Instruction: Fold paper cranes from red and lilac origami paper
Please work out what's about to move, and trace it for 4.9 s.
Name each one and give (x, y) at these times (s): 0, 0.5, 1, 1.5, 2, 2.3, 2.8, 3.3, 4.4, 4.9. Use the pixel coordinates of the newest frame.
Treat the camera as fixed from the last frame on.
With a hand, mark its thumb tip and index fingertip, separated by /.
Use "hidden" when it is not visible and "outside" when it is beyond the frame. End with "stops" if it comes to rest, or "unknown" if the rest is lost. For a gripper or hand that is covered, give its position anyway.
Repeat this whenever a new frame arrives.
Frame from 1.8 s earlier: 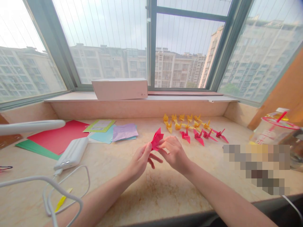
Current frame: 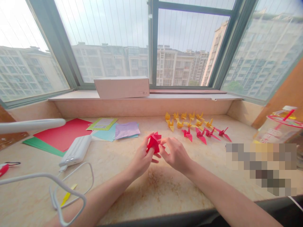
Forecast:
partly folded red origami paper: (154, 143) (158, 144) (160, 145) (160, 147) (160, 146) (159, 147) (159, 142) (157, 143) (159, 151) (161, 153)
left hand: (157, 144)/(156, 134) (155, 148)/(157, 136) (157, 151)/(160, 138) (159, 146)/(162, 139) (156, 145)/(160, 137) (158, 144)/(156, 134) (155, 140)/(159, 140) (154, 141)/(155, 142) (158, 144)/(159, 148) (158, 147)/(157, 158)
right hand: (162, 147)/(160, 146) (166, 142)/(164, 135) (165, 141)/(165, 138) (163, 145)/(163, 143) (163, 143)/(165, 137) (161, 145)/(162, 143) (168, 134)/(167, 135) (167, 133)/(164, 135) (162, 142)/(162, 141) (164, 140)/(164, 141)

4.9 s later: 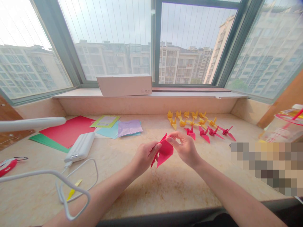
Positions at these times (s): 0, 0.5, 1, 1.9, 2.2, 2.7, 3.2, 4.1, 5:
partly folded red origami paper: (164, 151) (165, 153) (160, 145) (158, 144) (159, 143) (159, 142) (161, 141) (163, 139) (165, 142)
left hand: (161, 145)/(160, 155) (162, 146)/(160, 158) (159, 140)/(159, 141) (159, 139)/(166, 144) (158, 140)/(162, 141) (155, 136)/(157, 137) (154, 136)/(157, 135) (156, 138)/(158, 137) (159, 140)/(158, 139)
right hand: (167, 138)/(167, 139) (168, 138)/(168, 141) (162, 141)/(162, 137) (167, 145)/(159, 138) (169, 144)/(160, 140) (165, 145)/(158, 139) (169, 144)/(160, 141) (168, 139)/(166, 128) (168, 139)/(164, 137)

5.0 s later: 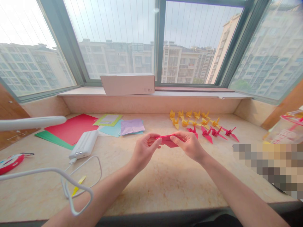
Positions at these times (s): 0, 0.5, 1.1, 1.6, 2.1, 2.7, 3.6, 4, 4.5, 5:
partly folded red origami paper: (168, 141) (168, 142) (167, 142) (168, 145) (165, 136) (156, 133) (160, 142) stops
left hand: (162, 139)/(161, 138) (163, 140)/(162, 137) (162, 138)/(163, 139) (165, 141)/(165, 145) (157, 133)/(158, 141) (159, 133)/(163, 135) (164, 140)/(161, 136) (168, 144)/(171, 143) (166, 142)/(170, 141) (163, 140)/(168, 141)
right hand: (171, 138)/(167, 137) (168, 140)/(166, 140) (169, 141)/(167, 140) (168, 145)/(165, 142) (171, 137)/(169, 136) (163, 151)/(158, 147) (167, 143)/(164, 138) (168, 141)/(165, 139) (168, 142)/(166, 142) (167, 143)/(163, 143)

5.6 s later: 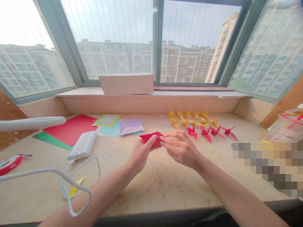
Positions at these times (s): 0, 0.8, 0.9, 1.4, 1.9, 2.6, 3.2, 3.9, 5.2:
partly folded red origami paper: (154, 140) (156, 140) (156, 139) (154, 139) (155, 138) (157, 134) (154, 134) (157, 139) (161, 140)
left hand: (157, 136)/(162, 137) (162, 139)/(165, 138) (162, 139)/(163, 137) (162, 141)/(160, 138) (160, 137)/(160, 136) unknown
right hand: (168, 148)/(158, 145) (166, 138)/(165, 141) (165, 139)/(164, 140) (162, 141)/(161, 141) (160, 146)/(158, 133) (166, 139)/(159, 140) (164, 139)/(160, 140) (167, 144)/(162, 140) (166, 143)/(165, 145)

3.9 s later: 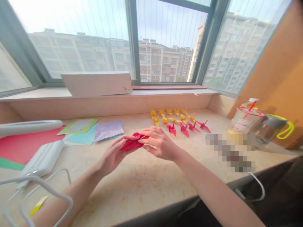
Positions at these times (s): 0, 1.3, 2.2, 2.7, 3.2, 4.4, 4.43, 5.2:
partly folded red origami paper: (134, 143) (138, 143) (137, 139) (139, 143) (142, 149) (136, 148) (136, 148) (140, 150)
left hand: (127, 140)/(135, 139) (139, 149)/(140, 148) (136, 144)/(134, 143) (138, 148)/(136, 147) (139, 156)/(141, 153) (141, 153)/(139, 142) (141, 153)/(139, 143) (140, 151)/(141, 149)
right hand: (145, 147)/(139, 143) (144, 146)/(143, 147) (146, 143)/(143, 139) (147, 146)/(146, 147) (144, 148)/(142, 147) (144, 150)/(140, 151) (144, 150)/(140, 151) (144, 147)/(142, 148)

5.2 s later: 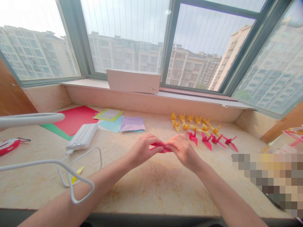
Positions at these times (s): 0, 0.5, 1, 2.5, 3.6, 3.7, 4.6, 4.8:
partly folded red origami paper: (163, 148) (163, 149) (163, 140) (163, 142) (157, 139) (157, 139) (166, 150) (162, 144)
left hand: (163, 149)/(164, 147) (162, 147)/(165, 150) (160, 137)/(160, 133) (167, 143)/(168, 143) (164, 139)/(166, 142) (164, 138)/(166, 141) (171, 147)/(173, 152) (166, 141)/(168, 147)
right hand: (168, 146)/(165, 147) (166, 147)/(165, 149) (174, 138)/(175, 127) (167, 142)/(167, 144) (167, 146)/(160, 139) (167, 145)/(161, 139) (168, 141)/(162, 143) (165, 143)/(164, 141)

